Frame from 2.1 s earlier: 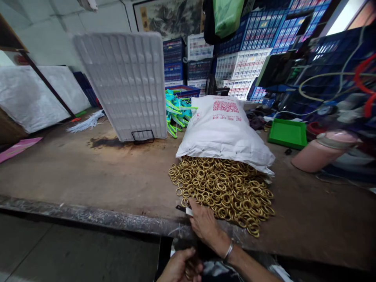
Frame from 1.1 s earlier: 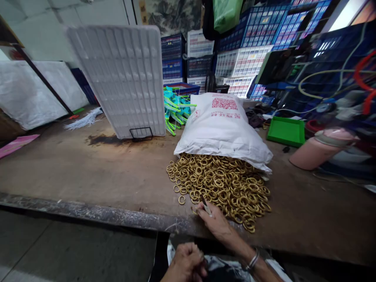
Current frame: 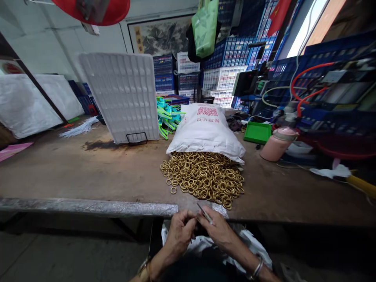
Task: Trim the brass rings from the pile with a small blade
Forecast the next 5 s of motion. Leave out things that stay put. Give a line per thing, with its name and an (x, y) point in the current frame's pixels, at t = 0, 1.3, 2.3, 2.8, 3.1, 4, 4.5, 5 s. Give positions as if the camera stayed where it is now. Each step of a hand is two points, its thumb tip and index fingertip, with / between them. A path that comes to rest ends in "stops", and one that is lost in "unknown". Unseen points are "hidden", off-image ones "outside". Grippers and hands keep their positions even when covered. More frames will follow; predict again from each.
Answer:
small blade with white handle: (205, 214) (210, 213) (200, 198) (205, 196) (209, 196) (209, 197) (200, 207) (196, 197)
brass ring: (196, 217) (200, 211) (193, 214) (192, 210) hidden hidden hidden hidden
brass ring: hidden hidden hidden hidden (200, 194) (200, 200) (194, 202) (192, 211)
left hand: (197, 218)/(198, 223) (201, 212)/(200, 218) (193, 209)/(194, 210) (195, 198)/(195, 203) (198, 193)/(196, 192) (199, 198)/(201, 207) (196, 197)/(195, 206) (190, 206)/(194, 214)
right hand: (197, 215)/(201, 222) (207, 214)/(206, 220) (211, 203)/(202, 188) (211, 200)/(202, 191) (206, 195)/(200, 193) (201, 196)/(200, 207) (207, 213)/(198, 208) (207, 203)/(199, 191)

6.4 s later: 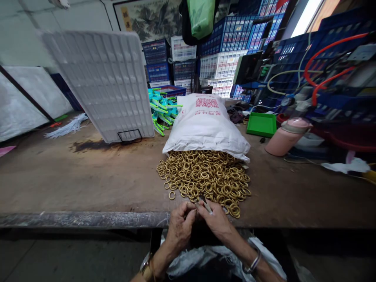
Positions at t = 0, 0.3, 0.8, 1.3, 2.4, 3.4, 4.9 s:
small blade with white handle: (207, 205) (207, 201) (201, 211) (183, 205) (186, 203) (197, 204) (162, 187)
brass ring: (197, 206) (197, 208) (194, 207) (183, 217) hidden hidden hidden
brass ring: hidden hidden hidden hidden (177, 207) (185, 209) (155, 217)
handful of brass rings: hidden hidden hidden (176, 237) hidden (179, 228) (150, 233)
left hand: (196, 211)/(199, 214) (196, 208)/(199, 216) (194, 206)/(193, 215) (179, 215)/(184, 227) (171, 207)/(173, 208) (182, 208)/(183, 216) (153, 214)/(157, 213)
right hand: (197, 204)/(202, 213) (198, 202)/(200, 218) (200, 214)/(199, 219) (191, 210)/(184, 204) (180, 203)/(182, 207) (190, 203)/(192, 212) (170, 187)/(169, 183)

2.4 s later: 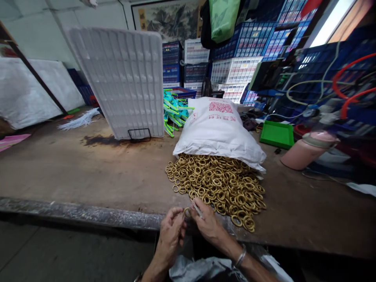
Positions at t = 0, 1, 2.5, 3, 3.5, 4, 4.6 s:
small blade with white handle: (197, 209) (210, 212) (170, 189) (168, 189) (179, 210) (207, 213) (216, 222)
brass ring: (187, 212) (197, 216) (165, 221) hidden hidden hidden hidden
brass ring: hidden hidden hidden hidden hidden (197, 221) (204, 228)
handful of brass rings: hidden (191, 237) (160, 237) (158, 231) hidden hidden hidden
left hand: (182, 212)/(183, 213) (195, 214)/(194, 223) (163, 218)/(167, 217) (161, 210)/(163, 220) (175, 210)/(177, 216) (196, 219)/(194, 228) (204, 225)/(202, 235)
right hand: (191, 208)/(192, 214) (202, 211)/(203, 220) (179, 190)/(178, 186) (178, 193)/(175, 185) (185, 215)/(180, 211) (198, 214)/(201, 225) (206, 220)/(208, 229)

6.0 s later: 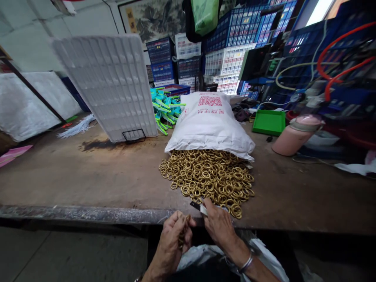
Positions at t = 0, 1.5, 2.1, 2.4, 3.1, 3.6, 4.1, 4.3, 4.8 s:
small blade with white handle: (200, 208) (209, 196) (207, 203) (207, 203) (197, 214) (189, 198) (196, 197) (203, 196) (202, 197)
brass ring: hidden (198, 205) (196, 207) (196, 210) (189, 214) (184, 218) hidden hidden hidden
brass ring: hidden hidden hidden hidden hidden hidden hidden (193, 196) (191, 206)
handful of brass rings: (182, 240) hidden hidden hidden hidden (179, 234) (176, 226) (179, 220) hidden
left hand: (184, 216)/(190, 226) (195, 206)/(197, 204) (197, 208)/(197, 217) (194, 208)/(196, 218) (190, 209)/(190, 219) (182, 213)/(187, 221) (179, 209)/(180, 214) (181, 203)/(182, 206) (190, 203)/(190, 207)
right hand: (211, 214)/(203, 207) (201, 199)/(202, 204) (197, 203)/(198, 210) (198, 201)/(198, 210) (207, 219)/(198, 214) (199, 204)/(193, 194) (199, 200)/(193, 199) (195, 194)/(195, 201) (191, 199)/(195, 206)

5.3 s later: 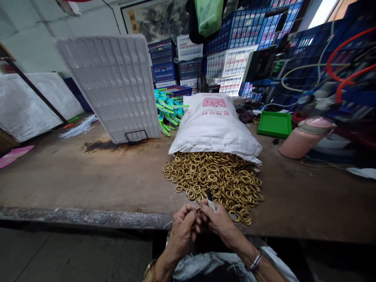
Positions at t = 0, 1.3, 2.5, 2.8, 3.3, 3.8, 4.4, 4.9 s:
small blade with white handle: (210, 201) (203, 209) (193, 195) (207, 199) (207, 202) (208, 202) (199, 214) (205, 219)
brass ring: hidden hidden hidden (196, 204) (196, 207) (197, 211) (193, 216) (199, 248)
handful of brass rings: hidden hidden hidden (185, 216) hidden hidden hidden (188, 274)
left hand: (197, 208)/(199, 215) (198, 215)/(197, 225) (189, 206)/(189, 212) (192, 210)/(196, 203) (197, 209)/(196, 215) (195, 210)/(195, 220) (196, 212)/(194, 220) (197, 248)/(196, 259)
right hand: (199, 203)/(203, 212) (209, 217)/(202, 213) (199, 199)/(195, 198) (199, 199)/(200, 202) (196, 203)/(198, 210) (199, 204)/(200, 213) (211, 224)/(200, 218) (219, 230)/(206, 220)

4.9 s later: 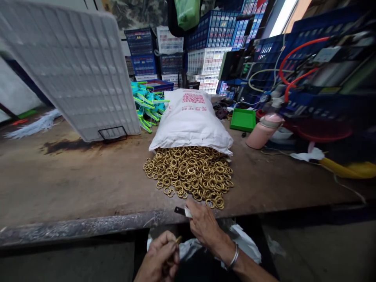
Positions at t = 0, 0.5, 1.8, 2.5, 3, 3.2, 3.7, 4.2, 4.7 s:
small blade with white handle: (184, 211) (223, 206) (217, 192) (214, 204) (206, 212) (199, 212) (225, 204) (206, 206) (207, 208)
brass ring: hidden hidden (206, 199) (202, 208) (195, 208) (193, 212) (196, 214) (184, 222) hidden
handful of brass rings: (167, 268) (169, 241) hidden hidden hidden hidden hidden hidden hidden
left hand: (175, 241)/(175, 251) (174, 230)/(172, 230) (201, 206)/(208, 200) (202, 208)/(201, 212) (194, 209)/(193, 212) (194, 209)/(192, 213) (196, 215)/(196, 222) (184, 208)/(187, 213) (195, 211)/(194, 209)
right hand: (196, 219)/(185, 212) (225, 208)/(223, 199) (208, 195)/(207, 194) (203, 202)/(204, 211) (203, 212)/(199, 216) (206, 218)/(197, 216) (223, 205)/(219, 204) (209, 209)/(206, 205) (211, 209)/(208, 209)

